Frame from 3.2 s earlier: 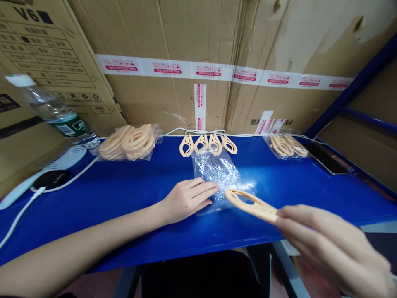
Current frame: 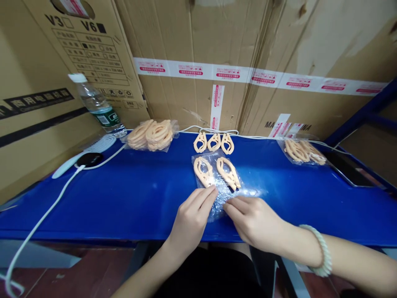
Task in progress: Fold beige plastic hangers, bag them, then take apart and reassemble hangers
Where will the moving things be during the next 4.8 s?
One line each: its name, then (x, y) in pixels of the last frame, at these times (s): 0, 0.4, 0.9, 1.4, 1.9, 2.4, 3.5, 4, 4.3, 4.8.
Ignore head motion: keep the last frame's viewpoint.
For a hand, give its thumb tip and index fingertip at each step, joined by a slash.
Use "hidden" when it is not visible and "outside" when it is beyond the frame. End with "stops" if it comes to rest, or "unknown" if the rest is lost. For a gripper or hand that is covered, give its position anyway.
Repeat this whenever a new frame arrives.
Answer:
clear plastic bag: (220, 186) (223, 188) (222, 185) (221, 182) (215, 175) (212, 181) (223, 187) (223, 185) (219, 181) (218, 179)
beige folding hanger: (227, 144) (228, 145) (241, 153) (232, 217) (202, 171) stops
beige folding hanger: (214, 142) (214, 142) (214, 142) (214, 142) (214, 142) (214, 142) (214, 143) (238, 148) (232, 157) (223, 170)
left hand: (211, 199)/(222, 190) (209, 197)/(220, 192) (208, 196)/(218, 191) (208, 196)/(216, 191) (206, 195)/(212, 191) (206, 194)/(213, 190) (207, 192)/(214, 196) (205, 196)/(218, 193) (206, 196)/(218, 187) (207, 197)/(220, 188)
right hand: (232, 205)/(225, 207) (238, 143)/(223, 136) (256, 154)/(249, 151) (260, 256)/(255, 259) (213, 200)/(212, 198) (217, 196)/(214, 176) (225, 140)/(213, 137) (251, 148)/(245, 146) unknown

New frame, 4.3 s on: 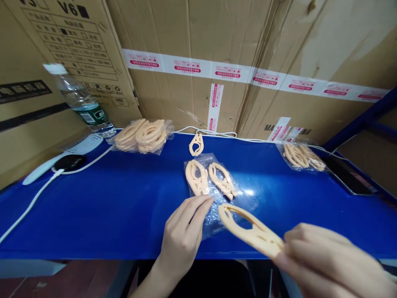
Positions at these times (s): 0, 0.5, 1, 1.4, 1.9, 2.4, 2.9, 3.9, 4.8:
clear plastic bag: (216, 193) (215, 190) (219, 191) (220, 192) (216, 193) (217, 197) (214, 198) (221, 225) (221, 218)
beige folding hanger: (230, 163) (221, 177) (218, 176) (218, 176) (218, 176) (218, 176) hidden hidden hidden
beige folding hanger: (196, 145) (196, 145) (196, 145) (197, 146) (229, 149) (224, 232) (198, 189) hidden hidden
left hand: (201, 210)/(215, 201) (202, 211)/(217, 202) (201, 210)/(215, 201) (200, 207)/(214, 200) (199, 210)/(213, 202) (198, 211)/(212, 201) (194, 220)/(214, 210) (198, 259)/(211, 263) (202, 229)/(207, 230)

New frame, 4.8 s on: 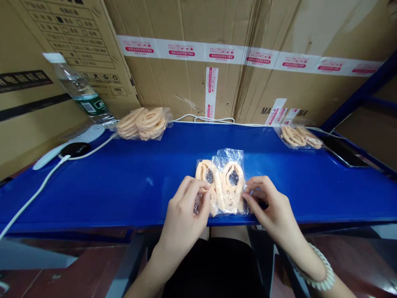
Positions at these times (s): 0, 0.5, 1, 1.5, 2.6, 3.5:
clear plastic bag: (222, 184) (221, 183) (223, 185) (224, 205) (228, 215) (242, 200)
left hand: (205, 192)/(210, 193) (200, 205)/(213, 202) (216, 222)/(225, 188) (207, 228)/(225, 213) (204, 221)/(220, 210) (228, 192)/(244, 183)
right hand: (246, 192)/(247, 189) (243, 200)/(239, 196) (232, 225)/(234, 198) (241, 228)/(228, 208) (256, 226)/(237, 213) (269, 209)/(256, 186)

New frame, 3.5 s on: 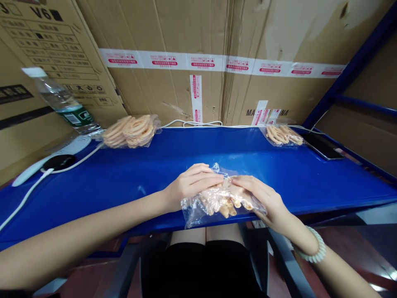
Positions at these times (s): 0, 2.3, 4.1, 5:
clear plastic bag: (223, 197) (283, 133) stops
clear plastic bag: (130, 130) (130, 130) (129, 124) (214, 159)
bunch of beige folding hangers: hidden hidden (133, 124) (210, 158)
left hand: (211, 191)/(225, 181) (281, 133)/(271, 130) (115, 120)/(106, 118) (200, 171)/(204, 163)
right hand: (247, 203)/(234, 182) (294, 120)/(297, 123) unknown

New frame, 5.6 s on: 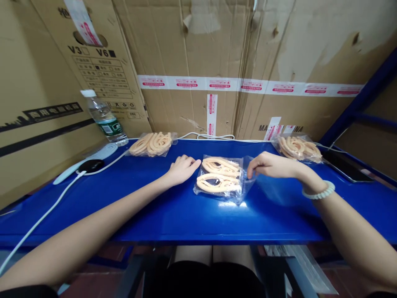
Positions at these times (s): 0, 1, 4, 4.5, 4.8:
clear plastic bag: (225, 178) (230, 149) (159, 137) stops
bunch of beige folding hangers: (220, 176) (232, 154) (229, 158) (228, 152) (226, 145)
left hand: (200, 161)/(198, 167) (225, 125)/(223, 127) unknown

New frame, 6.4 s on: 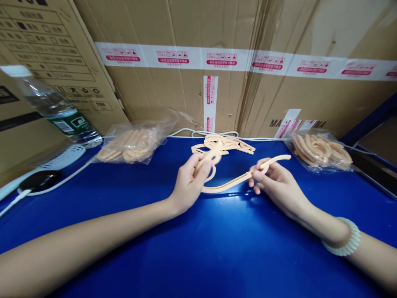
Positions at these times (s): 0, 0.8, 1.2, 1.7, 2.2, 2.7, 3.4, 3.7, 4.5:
beige folding hanger: (210, 172) (215, 211) (215, 218) (212, 203) (217, 186) (217, 185) (229, 188) (228, 185) (229, 182)
beige hanger arm piece: (272, 162) (271, 190) (281, 226) (303, 177) (266, 170) stops
left hand: (212, 163)/(211, 167) (233, 194)/(237, 200) (235, 197)/(231, 207) (235, 184)/(232, 197) (220, 171)/(228, 164) (219, 170)/(228, 162) (233, 181)/(238, 182) (233, 175)/(234, 180) (229, 173)/(231, 178)
right hand: (253, 172)/(255, 172) (248, 192)/(242, 194) (250, 204)/(242, 204) (271, 175)/(261, 179) (265, 177)/(261, 158) (262, 172)/(256, 156) (238, 206)/(233, 208) (239, 203)/(239, 204) (241, 196)/(247, 201)

